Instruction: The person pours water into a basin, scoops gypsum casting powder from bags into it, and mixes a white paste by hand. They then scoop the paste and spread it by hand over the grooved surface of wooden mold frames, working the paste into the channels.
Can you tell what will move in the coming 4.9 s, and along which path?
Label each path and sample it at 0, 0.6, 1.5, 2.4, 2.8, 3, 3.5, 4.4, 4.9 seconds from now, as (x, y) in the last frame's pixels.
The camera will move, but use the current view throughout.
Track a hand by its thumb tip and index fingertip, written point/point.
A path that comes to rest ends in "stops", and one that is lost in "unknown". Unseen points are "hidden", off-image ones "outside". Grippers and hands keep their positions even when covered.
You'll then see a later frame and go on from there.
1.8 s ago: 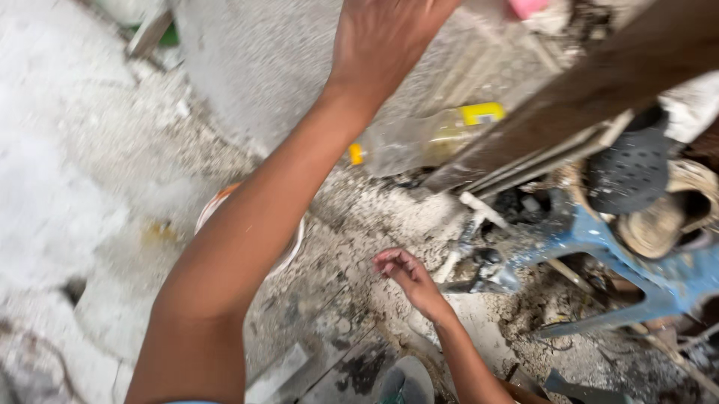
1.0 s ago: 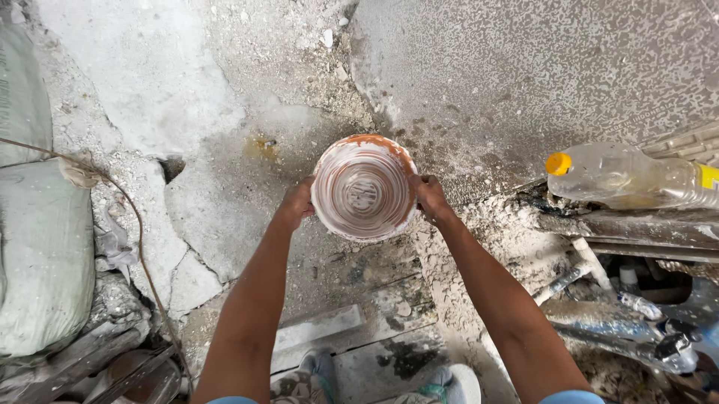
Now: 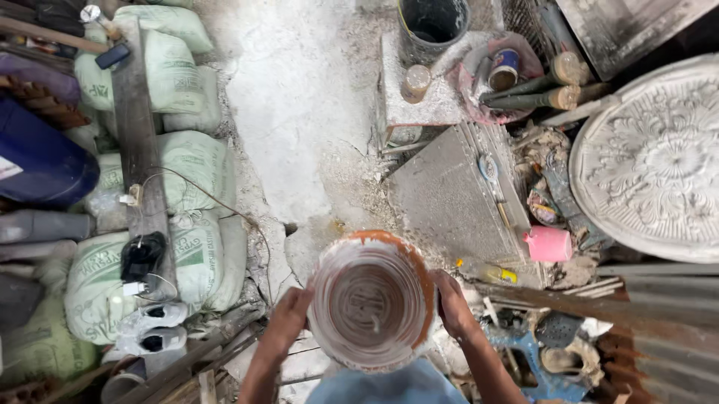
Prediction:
orange plaster-coated basin: (372, 300) (347, 168) outside outside outside outside outside outside outside
left hand: (309, 288)/(310, 305) (282, 160)/(290, 179) outside outside outside outside outside outside outside
right hand: (435, 273)/(425, 277) (409, 144)/(401, 151) outside outside outside outside outside outside outside

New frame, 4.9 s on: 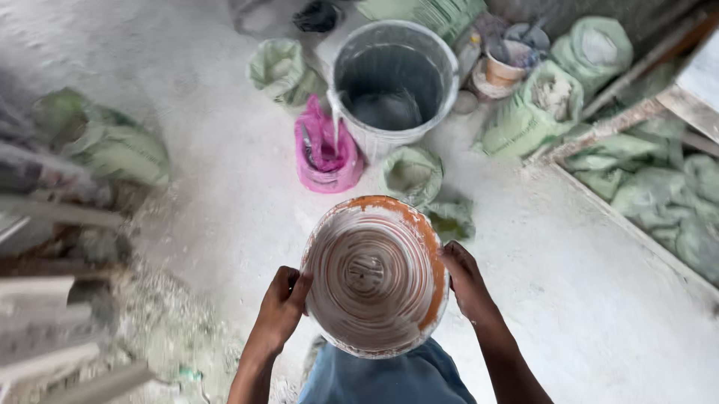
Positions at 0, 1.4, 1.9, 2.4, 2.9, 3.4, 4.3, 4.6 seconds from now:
orange plaster-coated basin: (374, 276) (360, 291) (397, 274) (384, 272) (393, 262) (393, 258) (392, 247) (392, 247)
small green sack, nearly empty: (451, 219) (451, 219) (451, 219) (451, 219) (451, 219) (454, 217) (444, 184) (444, 184)
left hand: (308, 272)/(306, 286) (344, 263)/(340, 255) (380, 253)/(375, 248) (376, 244)/(373, 239) (380, 240)/(378, 234) (384, 232)/(384, 224) (398, 167)/(397, 153) (415, 167)/(412, 154)
right hand: (441, 250)/(446, 263) (393, 311)/(385, 322) (423, 284)/(415, 293) (409, 296)/(402, 296) (433, 287)/(420, 293) (477, 236)/(486, 234) (445, 216)/(454, 219) (448, 186)/(459, 186)

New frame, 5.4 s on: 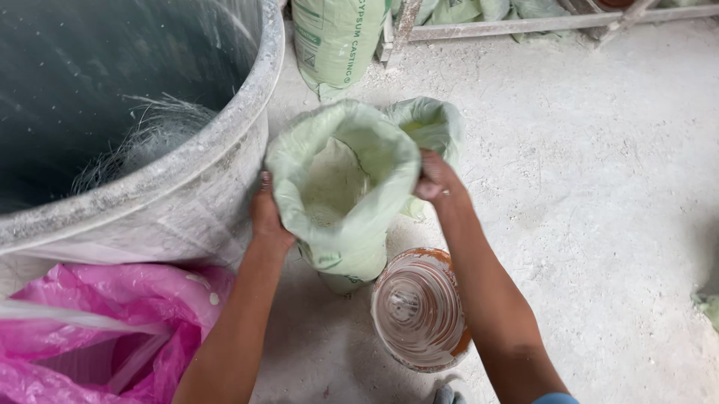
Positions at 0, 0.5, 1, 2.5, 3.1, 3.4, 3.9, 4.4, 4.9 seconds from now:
large green sack of gypsum powder: (343, 189) (332, 188) (332, 202) (347, 201) (347, 198) (343, 192) (327, 203) (341, 205) (338, 207)
left hand: (267, 173)/(287, 170) (306, 228)/(301, 230) (269, 262)/(274, 251) (291, 200)/(298, 208) (323, 187)/(317, 187) (314, 172)/(314, 164) (302, 205)/(280, 205) (314, 212)/(293, 205) (307, 218)/(290, 208)
right hand: (401, 152)/(392, 152) (385, 185)/(394, 173) (398, 174)/(391, 157) (406, 180)/(395, 189) (367, 196)/(361, 193) (370, 192)/(372, 176) (336, 202)/(346, 192) (320, 192)/(329, 189) (327, 237)/(348, 238)

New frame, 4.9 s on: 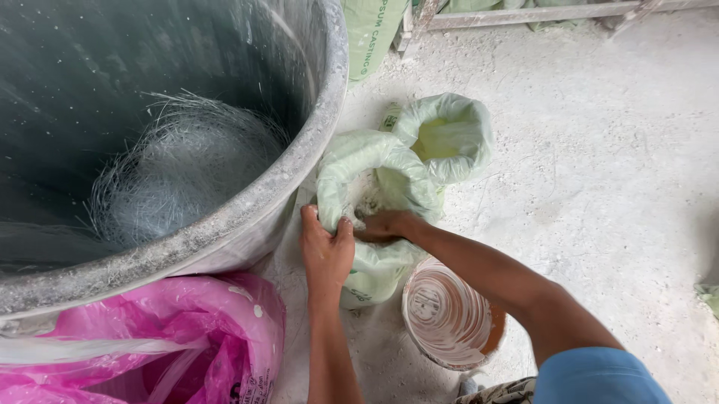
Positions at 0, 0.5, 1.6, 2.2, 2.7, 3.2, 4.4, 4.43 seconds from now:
left hand: (344, 219)/(325, 209) (341, 213)/(321, 198) (352, 220)/(325, 207) (365, 215)/(328, 195) (370, 218)/(340, 195) (342, 218)/(339, 188) (367, 198)/(356, 173) (367, 200)/(357, 175)
right hand: (352, 234)/(370, 234) (335, 190)/(344, 187) (376, 190)/(354, 195) (479, 252)/(448, 253) (451, 286)/(437, 293) (364, 209)/(360, 205) (368, 193)/(343, 193) (370, 193)/(344, 193)

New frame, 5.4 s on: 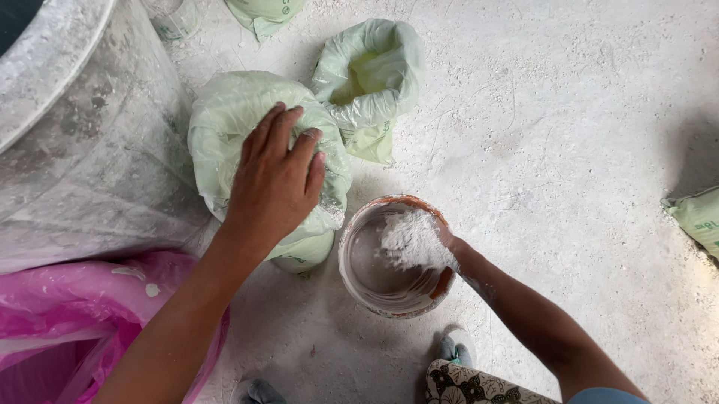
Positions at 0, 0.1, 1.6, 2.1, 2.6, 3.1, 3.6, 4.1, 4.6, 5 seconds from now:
orange plaster-coated basin: (398, 256) (398, 256) (398, 256) (398, 256) (398, 256) (394, 249) (388, 206) (394, 201) stops
left hand: (320, 158)/(315, 135) (327, 170)/(322, 147) (266, 164)/(237, 132) (349, 265)/(329, 274) (355, 291)/(349, 297) (355, 274)/(350, 280) (357, 236)/(353, 239) (317, 217)/(303, 182) (252, 190)/(232, 144) (248, 175)/(227, 139)
right hand: (399, 220)/(386, 216) (398, 228)/(384, 220) (266, 166)/(246, 168) (387, 190)/(378, 190) (397, 226)/(388, 223) (421, 208)/(432, 204) (411, 169)/(421, 167) (299, 174)/(286, 146) (261, 192)/(260, 194) (274, 191)/(265, 193)

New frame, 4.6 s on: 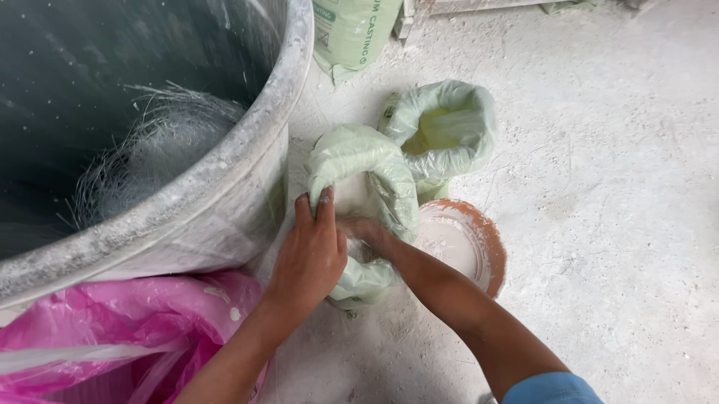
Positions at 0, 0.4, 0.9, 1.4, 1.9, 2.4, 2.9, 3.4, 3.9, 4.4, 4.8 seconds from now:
left hand: (337, 232)/(325, 189) (338, 220)/(324, 185) (396, 237)/(385, 225) (394, 235)/(381, 223) (334, 221)/(324, 188) (328, 223)/(324, 190) (342, 213)/(331, 184) (403, 312)/(398, 306) (408, 279)/(420, 248) (426, 279)/(424, 251) (423, 290)/(413, 294)
right hand: (319, 226)/(315, 226) (335, 227)/(326, 228) (453, 208)/(434, 206) (454, 224)/(449, 225) (334, 229)/(338, 208) (323, 227)/(319, 227) (338, 249)/(334, 247) (444, 216)/(426, 216) (446, 241)/(444, 240) (438, 261)/(443, 267) (467, 220)/(472, 202)

